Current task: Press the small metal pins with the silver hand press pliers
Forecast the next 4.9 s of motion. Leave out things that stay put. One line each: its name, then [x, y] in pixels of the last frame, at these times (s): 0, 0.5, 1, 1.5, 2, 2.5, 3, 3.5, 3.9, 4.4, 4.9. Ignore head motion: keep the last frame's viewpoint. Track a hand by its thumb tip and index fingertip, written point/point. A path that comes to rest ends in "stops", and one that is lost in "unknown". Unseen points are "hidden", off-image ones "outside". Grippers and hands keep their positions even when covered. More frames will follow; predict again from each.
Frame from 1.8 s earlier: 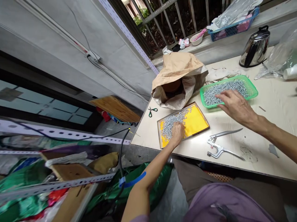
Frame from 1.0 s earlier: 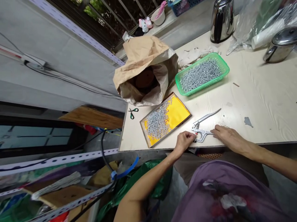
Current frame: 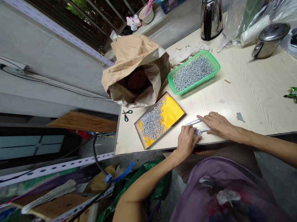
silver hand press pliers: [197, 128] [205, 127] [203, 128] [199, 129] [200, 118] [196, 132] [196, 132] [196, 132] [198, 130] stops
small metal pin: hidden hidden hidden hidden hidden hidden [163, 116] [165, 121] [192, 136] stops
left hand: [200, 134]/[197, 128] [210, 132]/[209, 119] [210, 126]/[209, 128] [218, 140]/[222, 134] [190, 143]/[194, 140] [161, 117]/[164, 118] [166, 116]/[165, 117] [168, 120]/[167, 120] [194, 136]/[192, 138] [195, 138]/[191, 141] [196, 139]/[191, 143]
right hand: [207, 130]/[197, 118] [215, 129]/[209, 121] [213, 124]/[213, 127] [206, 109]/[207, 112] [180, 126]/[181, 130] [180, 102]/[179, 104] [162, 114]/[163, 117] [166, 114]/[161, 114] [206, 134]/[205, 132] [209, 134]/[208, 137] [206, 136]/[199, 118]

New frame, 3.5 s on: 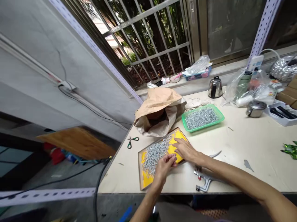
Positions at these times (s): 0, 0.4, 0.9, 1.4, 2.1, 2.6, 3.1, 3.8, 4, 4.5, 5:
silver hand press pliers: [205, 175] [206, 173] [207, 173] [205, 174] [210, 175] [212, 169] [204, 166] [203, 159] [202, 171] [202, 171] [203, 167]
small metal pin: [174, 157] [199, 180] [199, 181] [199, 182] hidden hidden [198, 175] hidden hidden hidden hidden
left hand: [178, 157]/[175, 156] [203, 181]/[198, 183] [202, 183]/[197, 189] [203, 185]/[198, 190] [213, 182]/[212, 163] [217, 171]/[215, 166] [221, 178]/[222, 170] [175, 163]/[178, 163] [166, 150]/[165, 152] [165, 149]/[167, 151] [195, 170]/[192, 171]
right hand: [176, 149]/[172, 148] [215, 179]/[213, 177] [218, 181]/[217, 185] [214, 183]/[206, 159] [218, 180]/[209, 159] [219, 168]/[218, 167] [219, 162]/[217, 157] [190, 171]/[192, 179] [187, 150]/[186, 153] [200, 153]/[196, 154] [214, 174]/[213, 170]

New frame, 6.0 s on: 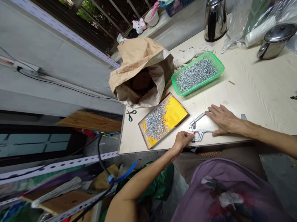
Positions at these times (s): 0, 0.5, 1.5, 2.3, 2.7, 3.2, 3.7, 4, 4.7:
small metal pin: hidden hidden hidden hidden hidden hidden [189, 127] [193, 131] [196, 134]
left hand: [194, 135]/[193, 138] [209, 132]/[207, 119] [218, 138]/[222, 131] [162, 111]/[162, 113] [164, 113]/[165, 115] [164, 114]/[165, 116] [188, 126]/[186, 129] [196, 131]/[191, 134] [199, 135]/[193, 137]
right hand: [210, 132]/[204, 113] [213, 131]/[210, 121] [213, 109]/[214, 112] [183, 93]/[181, 93] [194, 104]/[192, 103] [202, 118]/[200, 118] [210, 130]/[211, 128] [211, 130]/[211, 133] [217, 130]/[213, 133]

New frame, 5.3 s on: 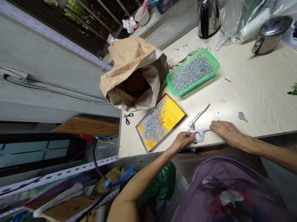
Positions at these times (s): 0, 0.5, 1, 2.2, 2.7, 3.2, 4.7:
silver hand press pliers: [200, 127] [199, 128] [199, 129] [199, 124] [196, 128] [190, 128] [196, 126]
left hand: [198, 137]/[193, 140] [198, 138]/[194, 140] [194, 137]/[193, 141] [212, 128]/[213, 121] [219, 136]/[220, 129] [166, 119]/[168, 117] [189, 133]/[188, 135]
right hand: [217, 129]/[212, 133] [212, 134]/[202, 114] [210, 128]/[206, 118] [215, 126]/[212, 116] [195, 120]/[196, 122] [179, 121]/[174, 123] [202, 128]/[200, 129]

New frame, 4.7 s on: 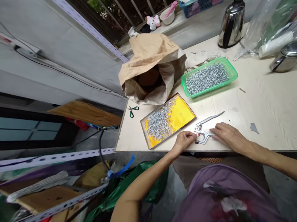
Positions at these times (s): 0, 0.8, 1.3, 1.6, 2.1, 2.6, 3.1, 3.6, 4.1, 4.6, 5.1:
silver hand press pliers: [206, 130] [206, 131] [205, 132] [205, 133] [214, 130] [214, 129] [207, 130] stops
small metal pin: hidden hidden hidden hidden hidden hidden hidden hidden hidden [188, 119] [200, 136]
left hand: [198, 136]/[195, 138] [202, 141]/[197, 142] [204, 141]/[197, 142] [201, 141]/[197, 144] [219, 139]/[219, 124] [221, 130]/[215, 131] [225, 140]/[226, 129] [230, 144]/[230, 135] [191, 125]/[195, 124] [186, 121]/[187, 121] [204, 136]/[197, 138]
right hand: [212, 133]/[210, 133] [224, 139]/[220, 143] [215, 139]/[211, 119] [218, 137]/[215, 126] [221, 140]/[219, 126] [220, 128]/[222, 132] [221, 127]/[218, 119] [200, 129]/[200, 133] [190, 99]/[188, 100] [214, 129]/[213, 129] [220, 136]/[218, 136]

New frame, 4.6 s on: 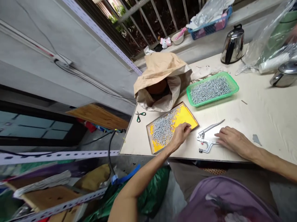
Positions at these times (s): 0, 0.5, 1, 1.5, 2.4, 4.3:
small metal pin: [191, 126] [202, 144] [202, 145] [202, 146] hidden hidden
left hand: [189, 129]/[190, 129] [206, 144]/[200, 147] [206, 145]/[199, 149] [205, 147]/[199, 151] [210, 146]/[207, 138] [186, 132]/[188, 135]
right hand: [216, 138]/[215, 138] [222, 146]/[220, 146] [222, 146]/[221, 146] [222, 148]/[218, 143] [220, 143]/[217, 134] [192, 141]/[193, 145]

